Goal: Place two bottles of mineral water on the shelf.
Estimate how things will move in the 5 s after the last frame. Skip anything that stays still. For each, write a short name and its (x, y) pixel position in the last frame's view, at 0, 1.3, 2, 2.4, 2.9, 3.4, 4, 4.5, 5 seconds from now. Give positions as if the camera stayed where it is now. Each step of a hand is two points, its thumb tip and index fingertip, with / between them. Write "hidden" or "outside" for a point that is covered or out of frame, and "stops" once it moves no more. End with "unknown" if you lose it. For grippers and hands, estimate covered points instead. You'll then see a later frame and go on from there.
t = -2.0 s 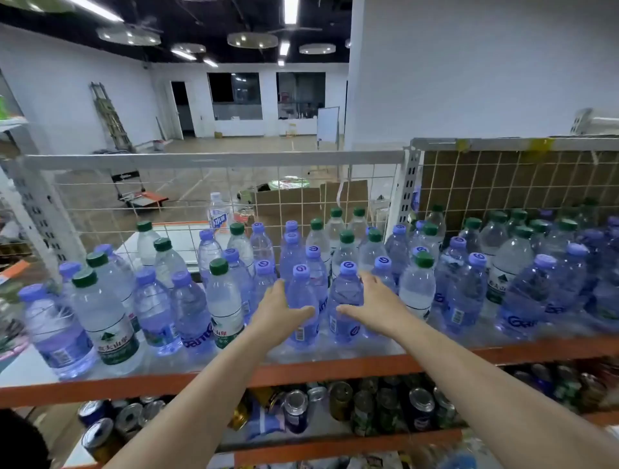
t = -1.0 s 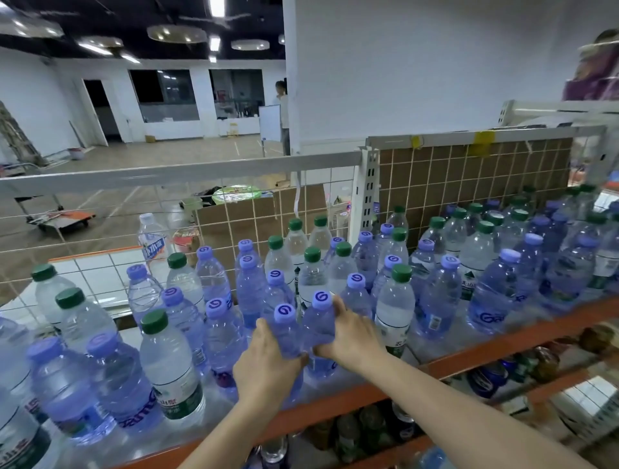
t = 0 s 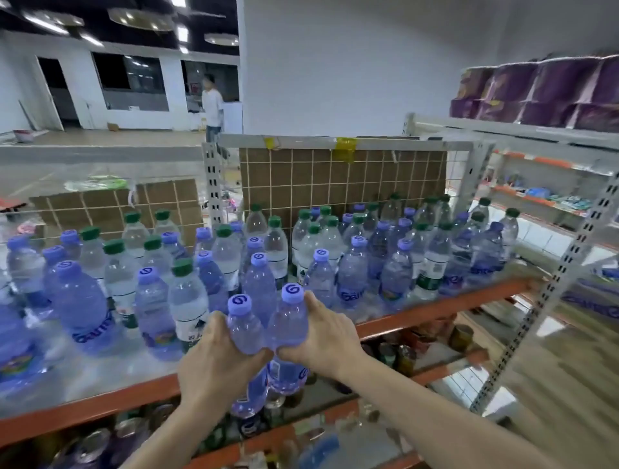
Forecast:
purple-capped water bottle: (246, 358) (388, 278) (384, 279) (385, 279) (387, 278) (388, 278) (390, 275) (389, 274) (371, 283)
purple-capped water bottle: (288, 338) (460, 203) (475, 174) (458, 209) (449, 213) (473, 203) (473, 203) (473, 203) hidden
left hand: (271, 342)/(230, 333) (403, 271)/(381, 263) (393, 263)/(378, 255) (393, 263)/(381, 254) (397, 264)/(381, 251) (394, 249)/(379, 251) (392, 245)/(385, 247) (391, 245)/(384, 248) (371, 252)/(368, 250)
right hand: (276, 344)/(297, 303) (439, 211)/(448, 189) (442, 177)/(465, 160) (432, 226)/(439, 209) (431, 237)/(433, 236) (417, 206)/(421, 204) (395, 241)/(397, 236) (395, 241)/(388, 237) (405, 240)/(406, 235)

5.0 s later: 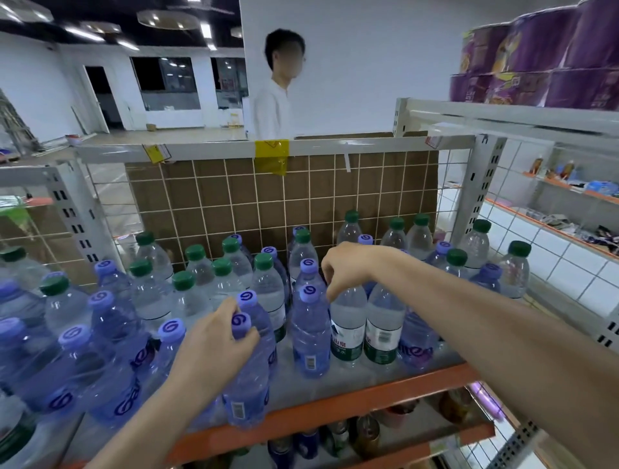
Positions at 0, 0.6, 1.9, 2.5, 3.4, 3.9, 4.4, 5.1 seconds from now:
purple-capped water bottle: (246, 377) (236, 377) (281, 359) stops
green-capped water bottle: (268, 295) (268, 295) (272, 290) (273, 286) (13, 255) outside outside outside
green-capped water bottle: (347, 324) (347, 324) (348, 316) (347, 272) (130, 224) outside outside outside
left hand: (250, 326)/(236, 329) (237, 320)/(216, 331) (276, 261)/(261, 255) (276, 244)/(259, 248) outside outside outside outside
right hand: (324, 299)/(335, 287) (333, 294)/(344, 282) (335, 291)/(354, 278) (328, 232)/(343, 236) (85, 128)/(110, 137) outside outside outside

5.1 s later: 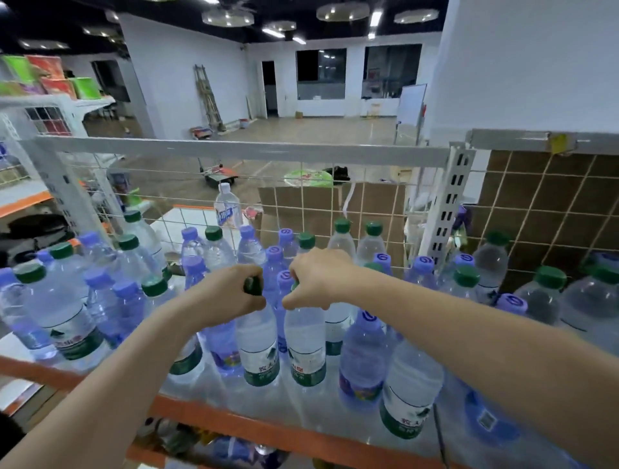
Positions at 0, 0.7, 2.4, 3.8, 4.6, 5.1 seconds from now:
purple-capped water bottle: (222, 343) (222, 343) (521, 202) outside outside outside
purple-capped water bottle: (283, 309) (283, 309) outside outside outside outside
left hand: (262, 299)/(253, 294) (236, 275)/(232, 271) (574, 99)/(534, 106) outside outside outside
right hand: (288, 296)/(307, 295) (273, 263)/(289, 260) outside outside outside outside

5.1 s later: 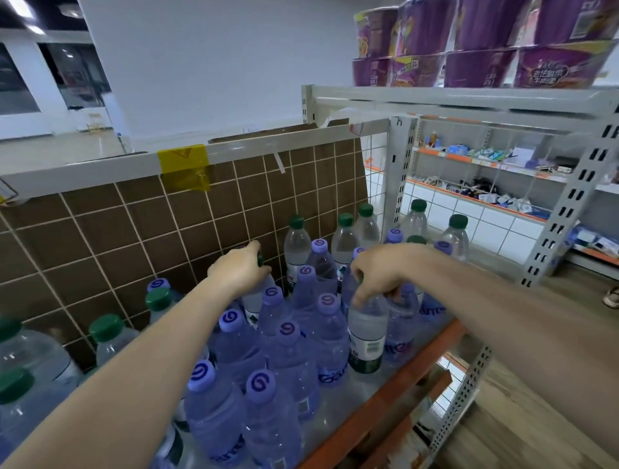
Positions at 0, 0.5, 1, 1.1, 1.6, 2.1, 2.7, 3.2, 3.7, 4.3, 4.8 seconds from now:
green-capped water bottle: (256, 290) (236, 248) outside outside hidden hidden hidden outside outside stops
green-capped water bottle: (368, 327) (359, 244) (195, 214) (113, 226) hidden hidden hidden hidden hidden hidden hidden
left hand: (272, 265)/(259, 247) (231, 187)/(210, 187) outside unknown
right hand: (353, 306)/(369, 290) (320, 193)/(343, 188) (128, 89)/(160, 84) outside/(48, 56) unknown

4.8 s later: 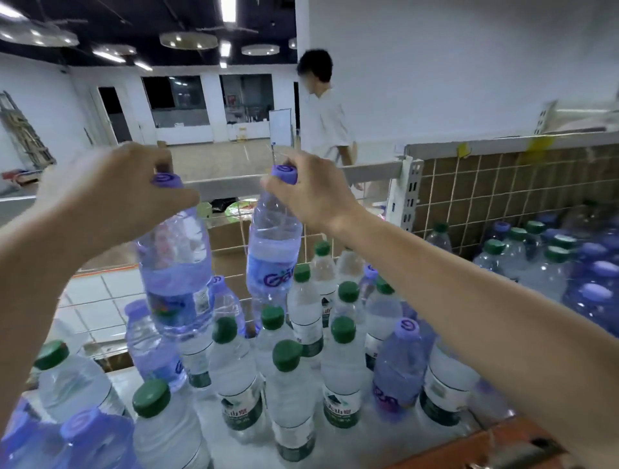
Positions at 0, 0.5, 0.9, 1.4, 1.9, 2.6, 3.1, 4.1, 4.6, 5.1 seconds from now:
purple-capped water bottle: (176, 256) (331, 178) (515, 179) (604, 175) (574, 205) (520, 259) (497, 263) (497, 263) (497, 263) hidden
purple-capped water bottle: (274, 237) (419, 183) (570, 180) outside (618, 185) (521, 257) (506, 259) (506, 259) (506, 259) hidden
green-capped water bottle: hidden hidden hidden hidden hidden outside outside outside outside (591, 174)
green-capped water bottle: hidden hidden hidden hidden outside outside outside outside outside (552, 166)
left hand: (200, 199)/(165, 198) (369, 91)/(339, 100) (602, 89)/(560, 101) outside outside (584, 226)/(569, 223) (601, 205)/(582, 204) outside outside (584, 76)/(577, 69)
right hand: (262, 175)/(281, 182) (460, 95)/(486, 105) outside outside outside (590, 223)/(575, 223) outside outside outside (552, 86)/(546, 88)

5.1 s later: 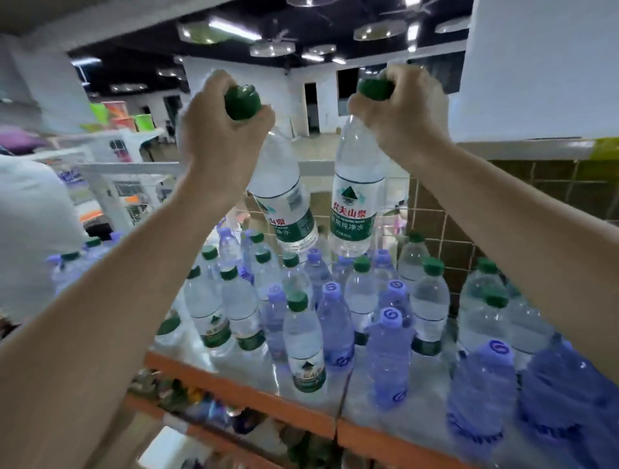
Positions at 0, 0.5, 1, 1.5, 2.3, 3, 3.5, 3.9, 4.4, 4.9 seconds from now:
green-capped water bottle: (279, 179) (162, 190) (146, 198) (173, 264) (177, 267) (177, 267) (177, 267) hidden hidden hidden
green-capped water bottle: (358, 174) (231, 183) (215, 213) (214, 253) (213, 248) (213, 248) (213, 248) hidden hidden hidden
purple-capped water bottle: hidden hidden (163, 250) (164, 246) (165, 240) (143, 204) (166, 155) (306, 178) (556, 194) outside
purple-capped water bottle: hidden hidden (224, 244) (224, 244) (222, 246) (212, 215) (238, 164) (387, 185) outside outside
left hand: (269, 101)/(244, 99) (151, 138)/(132, 141) (141, 156)/(130, 155) (172, 245)/(166, 237) (187, 233)/(188, 225) (178, 189)/(172, 185) (195, 111)/(192, 108) (334, 120)/(322, 125) (603, 104)/(571, 107) outside
right hand: (347, 97)/(363, 97) (215, 127)/(231, 125) (194, 181)/(209, 178) (209, 243)/(222, 240) (218, 228)/(226, 225) (205, 192)/(219, 190) (241, 110)/(252, 115) (395, 105)/(416, 107) outside outside

